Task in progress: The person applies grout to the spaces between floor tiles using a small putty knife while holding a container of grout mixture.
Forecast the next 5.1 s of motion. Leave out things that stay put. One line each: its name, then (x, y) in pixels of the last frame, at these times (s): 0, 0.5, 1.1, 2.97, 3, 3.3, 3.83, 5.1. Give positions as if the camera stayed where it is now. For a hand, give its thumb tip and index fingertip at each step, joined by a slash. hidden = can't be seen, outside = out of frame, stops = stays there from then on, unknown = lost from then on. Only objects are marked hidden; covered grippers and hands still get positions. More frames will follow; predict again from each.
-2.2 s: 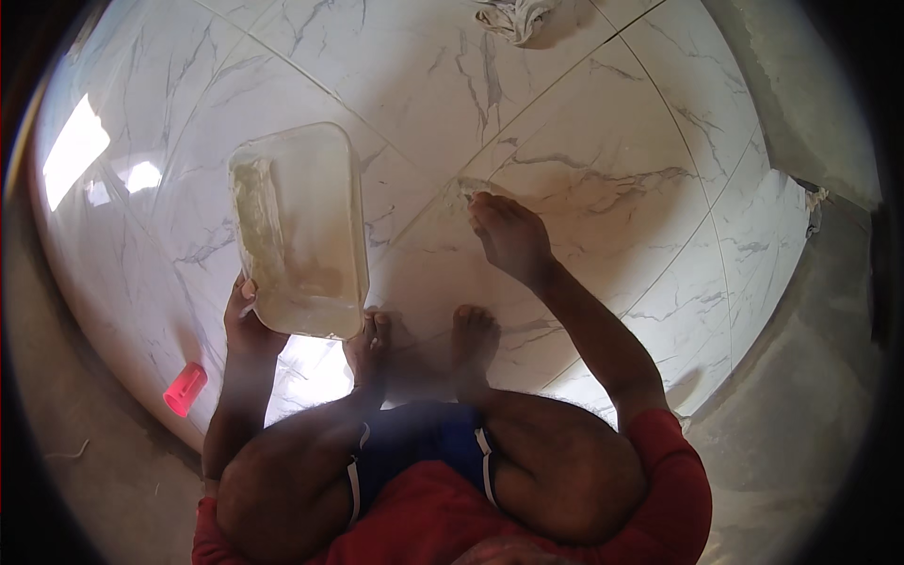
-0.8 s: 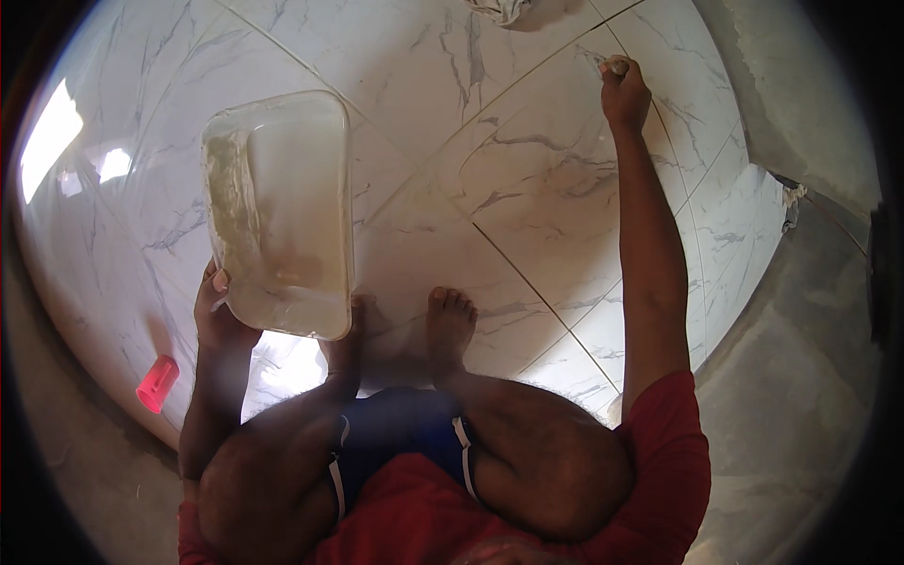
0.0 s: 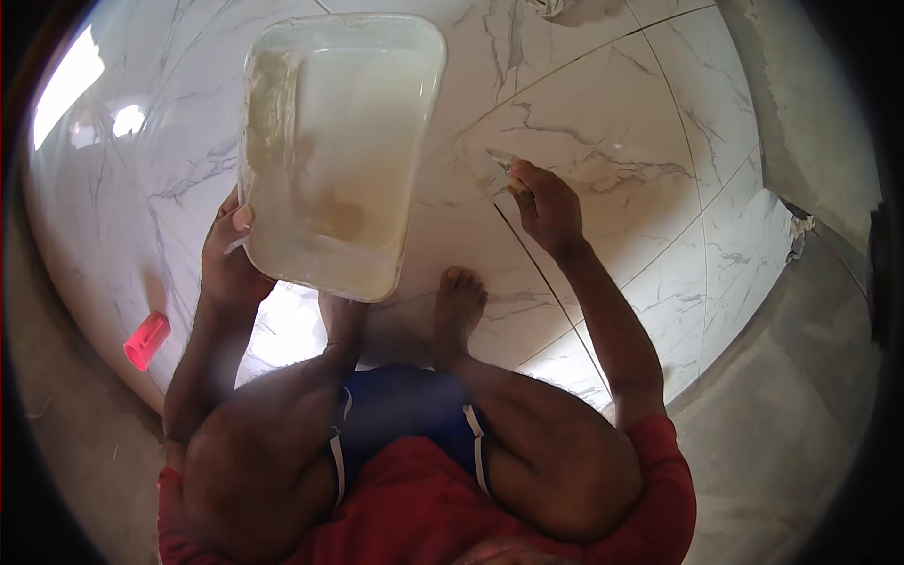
translucent plastic grout container: (339, 155) (330, 154) (319, 153) (315, 138) (314, 138) (312, 140) (326, 118) (428, 88)
small putty knife: (506, 165) (507, 226) (512, 239) (550, 213) (549, 205) (525, 164) (511, 230) (498, 198)
left hand: (239, 213)/(285, 163) (230, 214)/(278, 165) (217, 216)/(264, 174) (212, 194)/(247, 177) (209, 194)/(245, 178) (209, 196)/(259, 169) (227, 168)/(277, 140) (344, 85)/(382, 79)
right hand: (510, 191)/(512, 175) (520, 251)/(517, 239) (515, 261)/(517, 248) (565, 223)/(579, 214) (560, 214)/(575, 204) (525, 181)/(530, 169) (512, 262)/(506, 253) (501, 201)/(511, 199)

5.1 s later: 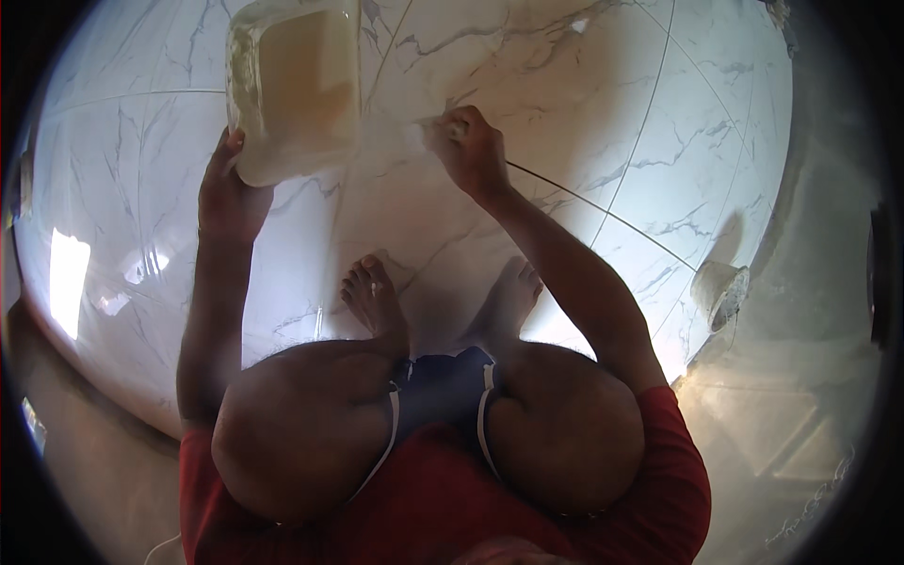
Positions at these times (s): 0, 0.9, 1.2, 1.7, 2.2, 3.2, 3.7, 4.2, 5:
translucent plastic grout container: (294, 88) (420, 150) (474, 188) (477, 187) (462, 183) (458, 179) (462, 182) (458, 179) (465, 196)
small putty knife: (438, 129) (580, 178) (518, 179) (493, 175) (464, 224) (477, 229) (482, 219) (480, 216) (493, 225)
left hand: (229, 134)/(257, 108) (380, 183)/(368, 135) (442, 207)/(425, 166) (448, 203)/(430, 166) (433, 202)/(416, 168) (429, 203)/(411, 164) (432, 204)/(414, 167) (427, 201)/(411, 164) (435, 215)/(425, 178)
right hand: (441, 129)/(452, 122) (582, 188)/(598, 176) (518, 210)/(525, 194) (500, 209)/(501, 194) (488, 241)/(480, 228) (491, 232)/(491, 220) (493, 227)/(491, 213) (495, 228)/(494, 214) (511, 224)/(508, 213)

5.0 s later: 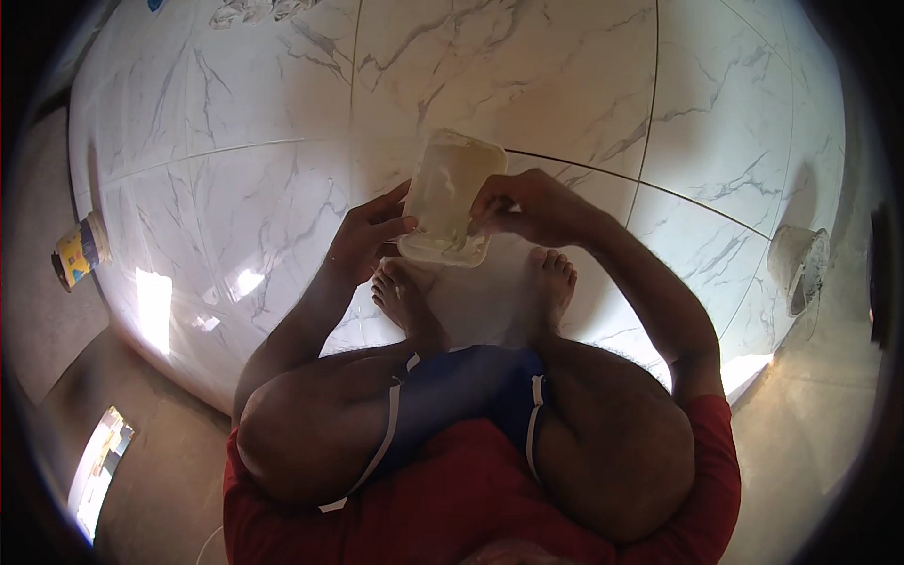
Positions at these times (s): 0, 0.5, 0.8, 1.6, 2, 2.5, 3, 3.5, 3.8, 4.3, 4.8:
translucent plastic grout container: (451, 196) (452, 199) (455, 202) (454, 200) (453, 211) (456, 211) (435, 194) (427, 189) (428, 188) (444, 186) (467, 185)
small putty knife: (473, 223) (475, 215) (459, 215) (452, 215) (468, 181) (453, 218) (497, 216) (523, 219) (529, 218) (544, 226) (564, 237)
left hand: (413, 223)/(414, 186) (415, 226)/(418, 190) (418, 228)/(418, 192) (414, 227)/(412, 193) (411, 229)/(417, 202) (414, 228)/(421, 199) (404, 218)/(394, 181) (397, 214)/(383, 176) (397, 215)/(385, 172) (411, 213)/(398, 169) (439, 211)/(422, 163)
right hand: (493, 218)/(489, 208) (492, 211)/(492, 193) (473, 205)/(480, 186) (477, 217)/(477, 207) (481, 208)/(471, 199) (480, 218)/(475, 206) (513, 240)/(520, 222) (532, 239)/(542, 222) (538, 238)/(547, 221) (550, 245)/(560, 227) (568, 254)/(578, 236)

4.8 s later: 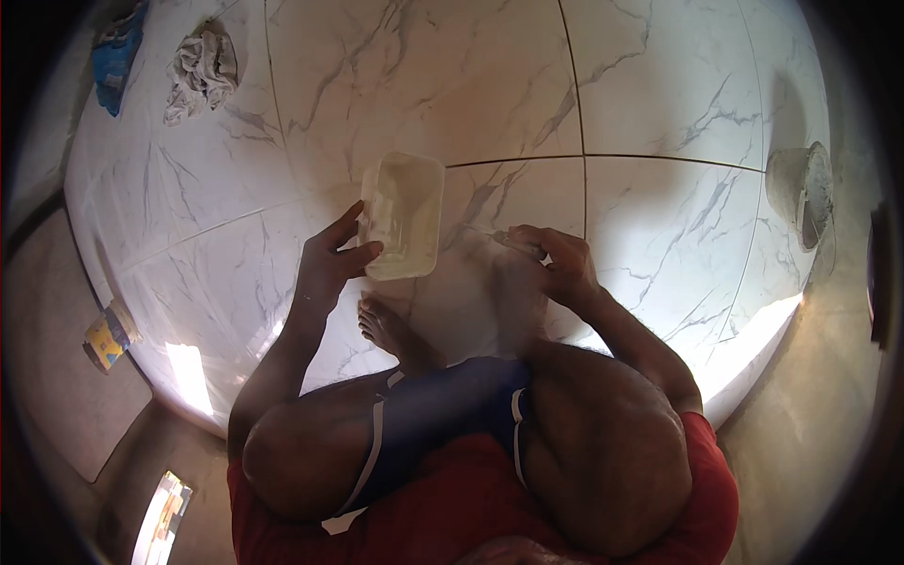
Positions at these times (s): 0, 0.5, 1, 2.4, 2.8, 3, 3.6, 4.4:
translucent plastic grout container: (403, 216) (434, 207) (470, 192) (549, 158) (550, 181) (543, 176) (325, 229) (344, 273)
small putty knife: (507, 240) (534, 243) (553, 254) (575, 264) (578, 272) (591, 256) (616, 164) (543, 168)
left hand: (378, 249)/(360, 207) (414, 236)/(390, 191) (450, 216)/(429, 167) (532, 180)/(520, 127) (526, 199)/(520, 145) (502, 193)/(496, 141) (296, 280)/(305, 232) (316, 316)/(329, 280)
right hand: (516, 257)/(521, 236) (538, 261)/(548, 242) (556, 267)/(566, 251) (573, 277)/(585, 261) (577, 282)/(588, 268) (602, 264)/(612, 250) (613, 167)/(625, 157) (544, 174)/(549, 162)

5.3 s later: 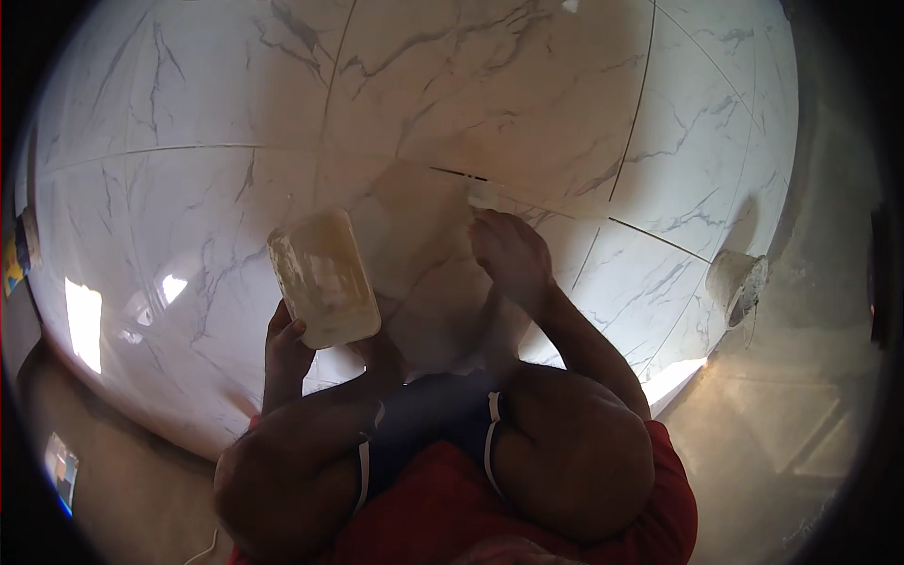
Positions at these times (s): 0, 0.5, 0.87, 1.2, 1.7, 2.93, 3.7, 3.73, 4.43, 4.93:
translucent plastic grout container: (323, 277) (327, 275) (336, 276) (336, 275) (342, 279) (341, 272) (332, 271) stops
small putty knife: (480, 206) (539, 211) (616, 235) (578, 224) (496, 191) (564, 228) (505, 160) (514, 163) (453, 177) (471, 190)
right hand: (477, 250)/(476, 228) (538, 235)/(543, 224) (616, 234)/(626, 233) (575, 224)/(586, 222) (488, 195)/(501, 188) (558, 234)/(571, 223) (470, 166)/(489, 159) (482, 168)/(500, 163) (476, 198)/(459, 189) (498, 208)/(484, 201)

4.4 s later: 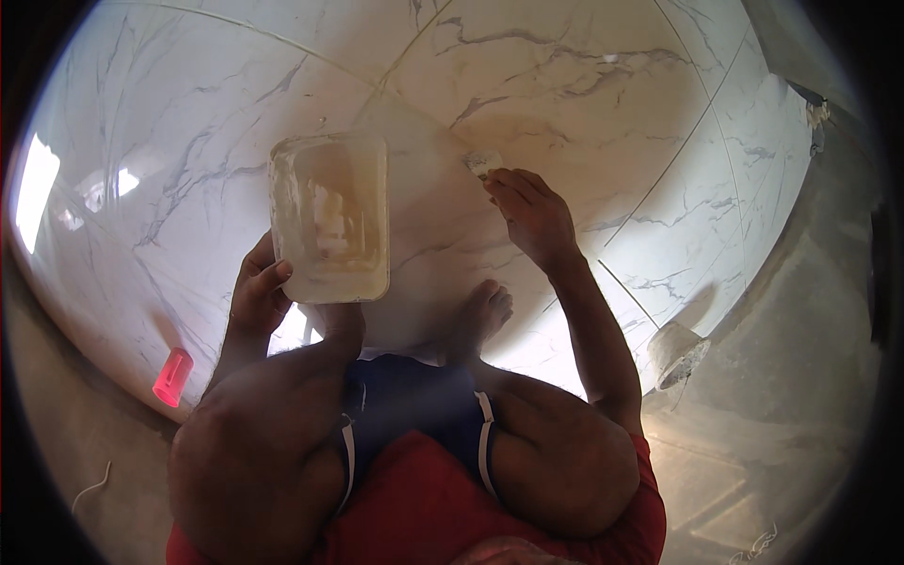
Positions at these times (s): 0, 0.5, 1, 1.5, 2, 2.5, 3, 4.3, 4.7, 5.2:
translucent plastic grout container: (331, 218) (326, 216) (314, 210) (326, 209) (329, 209) (320, 208) (326, 206) (313, 199) (306, 194) (301, 194)
small putty knife: (489, 171) (503, 191) (516, 202) (533, 190) (570, 247) (492, 176) (573, 243) (602, 278) (481, 224) (577, 267)
left hand: (284, 265)/(303, 225) (284, 268)/(298, 226) (277, 268)/(285, 223) (287, 265)/(293, 219) (289, 262)/(298, 218) (287, 267)/(293, 220) (286, 261)/(294, 215) (275, 253)/(283, 208) (270, 237)/(284, 217) (261, 244)/(269, 203)
right hand: (500, 200)/(492, 186) (519, 218)/(514, 207) (533, 215)/(525, 212) (532, 204)/(533, 183) (574, 261)/(579, 246) (494, 189)/(490, 174) (578, 258)/(582, 247) (600, 292)/(606, 288) (487, 239)/(485, 228) (575, 285)/(578, 281)

